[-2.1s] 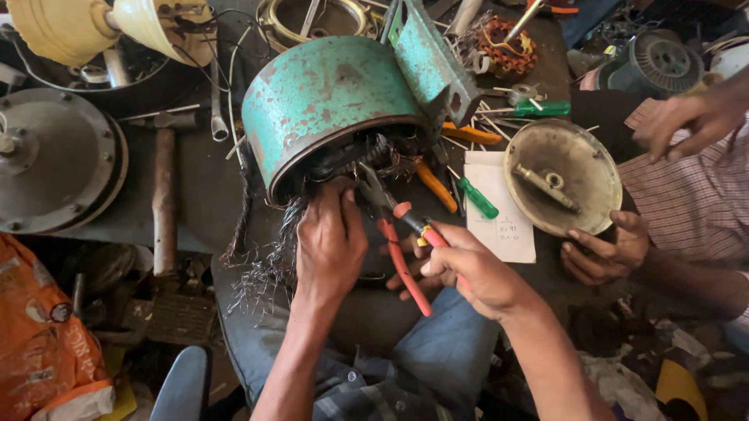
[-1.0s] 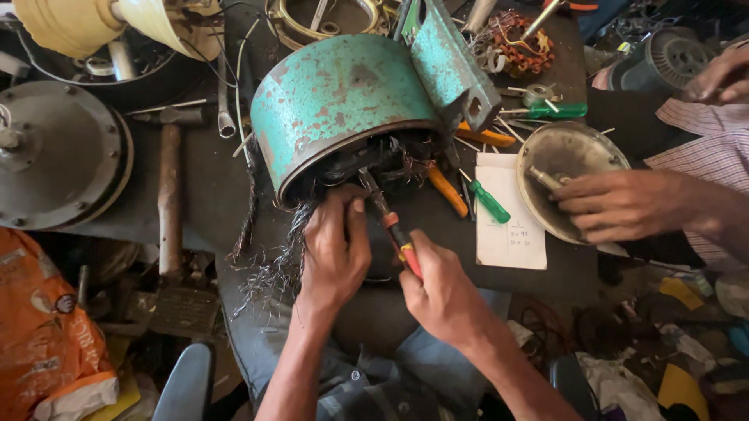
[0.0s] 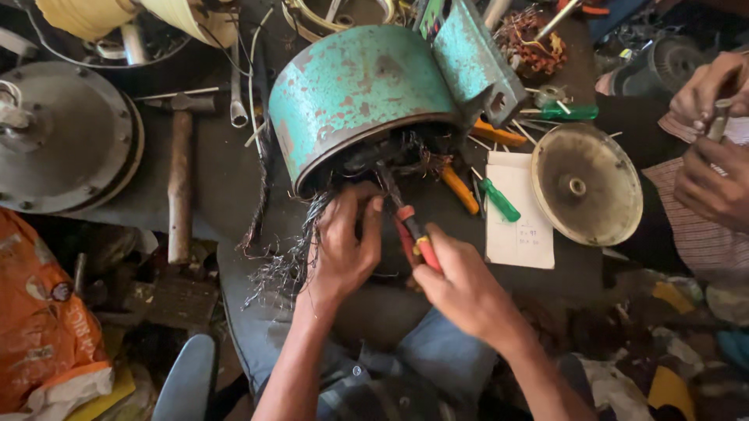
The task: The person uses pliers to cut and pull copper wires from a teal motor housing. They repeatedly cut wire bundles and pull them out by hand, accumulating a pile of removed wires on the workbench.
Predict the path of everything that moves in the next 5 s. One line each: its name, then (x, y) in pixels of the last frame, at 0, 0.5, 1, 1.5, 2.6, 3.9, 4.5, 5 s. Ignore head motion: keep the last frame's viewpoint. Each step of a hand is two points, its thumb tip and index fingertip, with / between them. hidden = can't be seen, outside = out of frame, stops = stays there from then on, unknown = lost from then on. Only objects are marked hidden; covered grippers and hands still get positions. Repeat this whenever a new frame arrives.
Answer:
red-handled pliers: (405, 219) (407, 215) (405, 215) (398, 213) (396, 216) (391, 225) (399, 210) (388, 223)
left hand: (374, 202)/(374, 194) (373, 203)/(373, 198) (376, 206)/(375, 196) (379, 209)/(382, 203) (377, 209)/(374, 199) (378, 212)/(379, 206) (377, 212)/(376, 202) (374, 211)/(376, 211)
right hand: (423, 269)/(424, 254) (427, 256)/(406, 239) (423, 260)/(414, 251) (412, 259)/(414, 229) (413, 263)/(401, 249) (398, 261)/(402, 239) (419, 246)/(407, 230) (398, 265)/(404, 255)

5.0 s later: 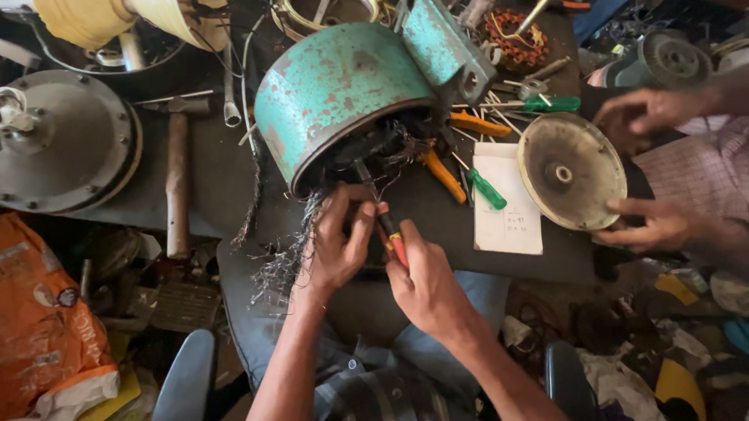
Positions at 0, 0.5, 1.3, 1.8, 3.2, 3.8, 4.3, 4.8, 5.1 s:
red-handled pliers: (382, 214) (390, 213) (386, 224) (393, 204) (507, 249) (492, 253) (500, 247) stops
small bunch of loose copper strands: hidden hidden hidden hidden hidden (372, 259) (420, 310) (369, 236) (345, 212)
left hand: (367, 202)/(369, 202) (372, 206)/(367, 196) (374, 212)/(373, 207) (374, 210)/(370, 198) (416, 208)/(373, 181) (413, 312)/(416, 301) (425, 388)/(415, 359) (342, 203)/(362, 199) (352, 239)/(349, 250)
right hand: (393, 254)/(399, 245) (409, 255)/(388, 216) (397, 272)/(404, 257) (419, 243)/(389, 209) (510, 307)/(497, 250) (499, 306)/(481, 255) (505, 302)/(491, 243) (506, 302)/(484, 253) (508, 304)/(490, 244)

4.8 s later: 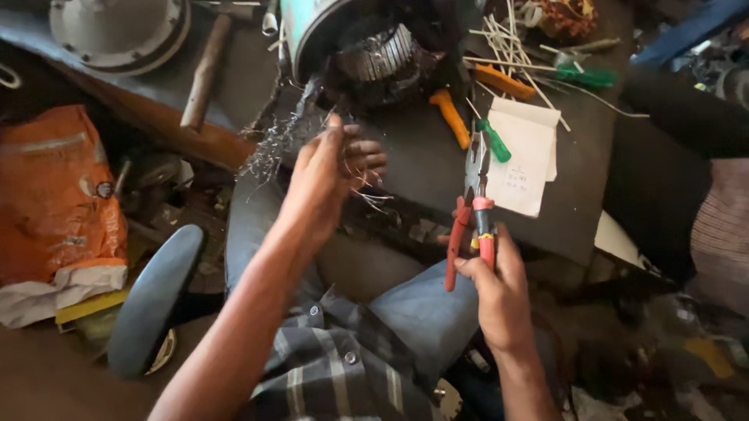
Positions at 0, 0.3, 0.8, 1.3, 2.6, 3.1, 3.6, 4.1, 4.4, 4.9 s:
red-handled pliers: (474, 208) (476, 208) (480, 211) (475, 221) (473, 211) (471, 218) (467, 215) (459, 208) (446, 206) (443, 221)
large frayed wire bundle: (277, 140) (277, 140) (277, 140) (277, 140) (277, 140) (277, 140) (277, 140) (277, 140) (309, 155) (298, 152)
small bunch of loose copper strands: (355, 170) (338, 139) hidden hidden (322, 160) (337, 144) (348, 131) (343, 157) (344, 150) hidden
left hand: (335, 122)/(358, 131) (337, 165)/(334, 179) (416, 121)/(415, 100) (384, 90)/(383, 92) (341, 254)/(347, 231) (380, 167)/(343, 120) (352, 150)/(350, 158) (320, 179)/(347, 196) (332, 189)/(337, 195) (284, 169)/(283, 153)
right hand: (469, 262)/(462, 211) (470, 264)/(470, 205) (474, 264)/(474, 207) (473, 271)/(463, 223) (472, 270)/(468, 213) (471, 276)/(462, 221) (467, 278)/(458, 224) (462, 267)/(459, 205) (449, 262)/(442, 204) (450, 274)/(442, 222)

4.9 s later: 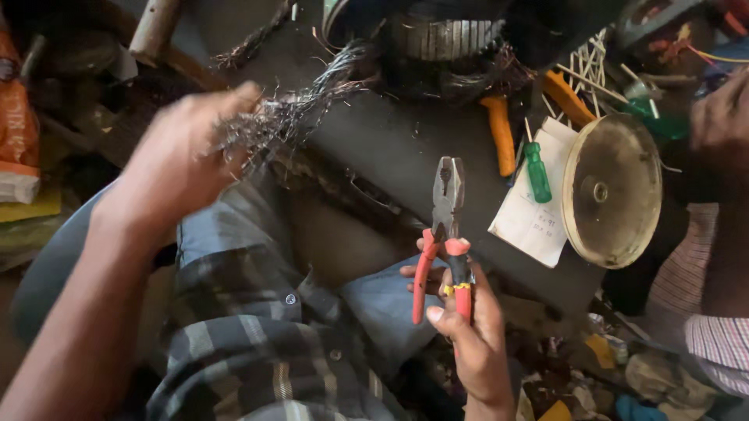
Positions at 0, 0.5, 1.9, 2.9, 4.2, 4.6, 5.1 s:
red-handled pliers: (445, 243) (449, 245) (427, 163) (425, 164) (418, 228) (401, 228) (366, 256)
large frayed wire bundle: (281, 115) (262, 107) stops
narrow twisted wire bundle: hidden hidden hidden hidden (427, 118) (419, 111) (409, 125)
left hand: (256, 130)/(258, 108) (393, 264)/(417, 227) (392, 88)/(385, 71) (390, 93)/(388, 79) (394, 142)/(400, 129) (384, 137)/(394, 124) (366, 166)/(380, 144)
right hand: (440, 312)/(441, 241) (440, 312)/(442, 243) (438, 225)/(426, 169) (433, 227)/(425, 166) (397, 292)/(424, 253) (373, 315)/(387, 239) (336, 341)/(363, 252)

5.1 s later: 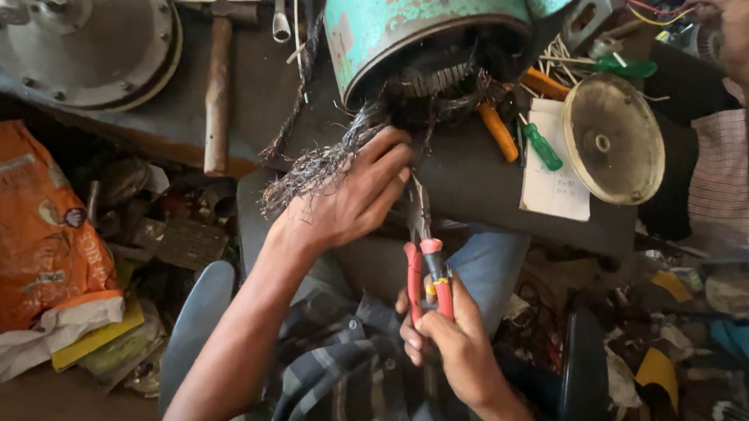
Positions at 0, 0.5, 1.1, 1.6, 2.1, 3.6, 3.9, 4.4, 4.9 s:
red-handled pliers: (423, 248) (502, 230) (501, 200) (499, 167) stops
narrow twisted wire bundle: (427, 134) (419, 133) (399, 143) (382, 152) (394, 158) (390, 147) (379, 161) (400, 187) (384, 158)
left hand: (404, 177)/(407, 157) (393, 193)/(393, 159) (357, 209)/(377, 167) (363, 169)/(336, 127) (395, 161)/(372, 126) (397, 179)/(400, 174) (403, 199)/(409, 191) (361, 195)/(381, 180) (387, 202)/(380, 179)
right hand: (425, 322)/(417, 246) (504, 284)/(507, 264) (447, 211)/(461, 177) (399, 183)/(401, 170) (419, 208)/(414, 181) (410, 213)/(396, 215) (363, 224)/(371, 225) (415, 175)/(407, 174) (428, 168)/(432, 165)

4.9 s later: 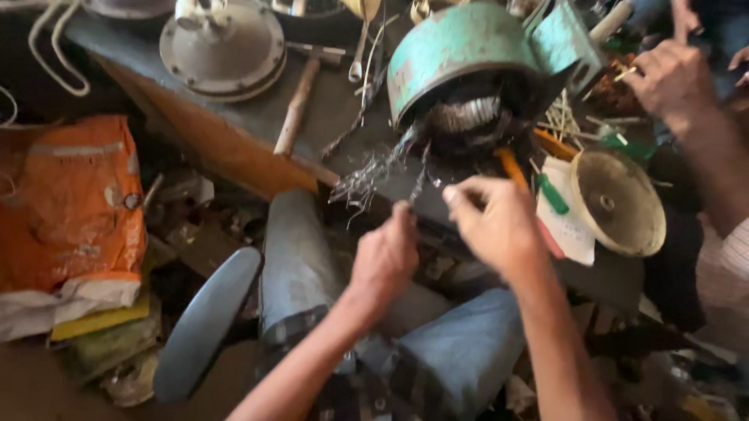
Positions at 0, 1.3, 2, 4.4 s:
red-handled pliers: (507, 202) (507, 202) (507, 202) (502, 183)
large frayed wire bundle: (370, 175) (375, 176) (386, 113) (382, 151)
narrow twisted wire bundle: (415, 193) (433, 200) (441, 206) (447, 193)
left hand: (411, 229)/(408, 211) (385, 230)/(387, 217) (349, 118)/(353, 131) (423, 67)/(430, 91)
right hand: (451, 193)/(454, 195) (420, 200)/(410, 199) (430, 207)/(421, 203) (499, 184)/(510, 184)

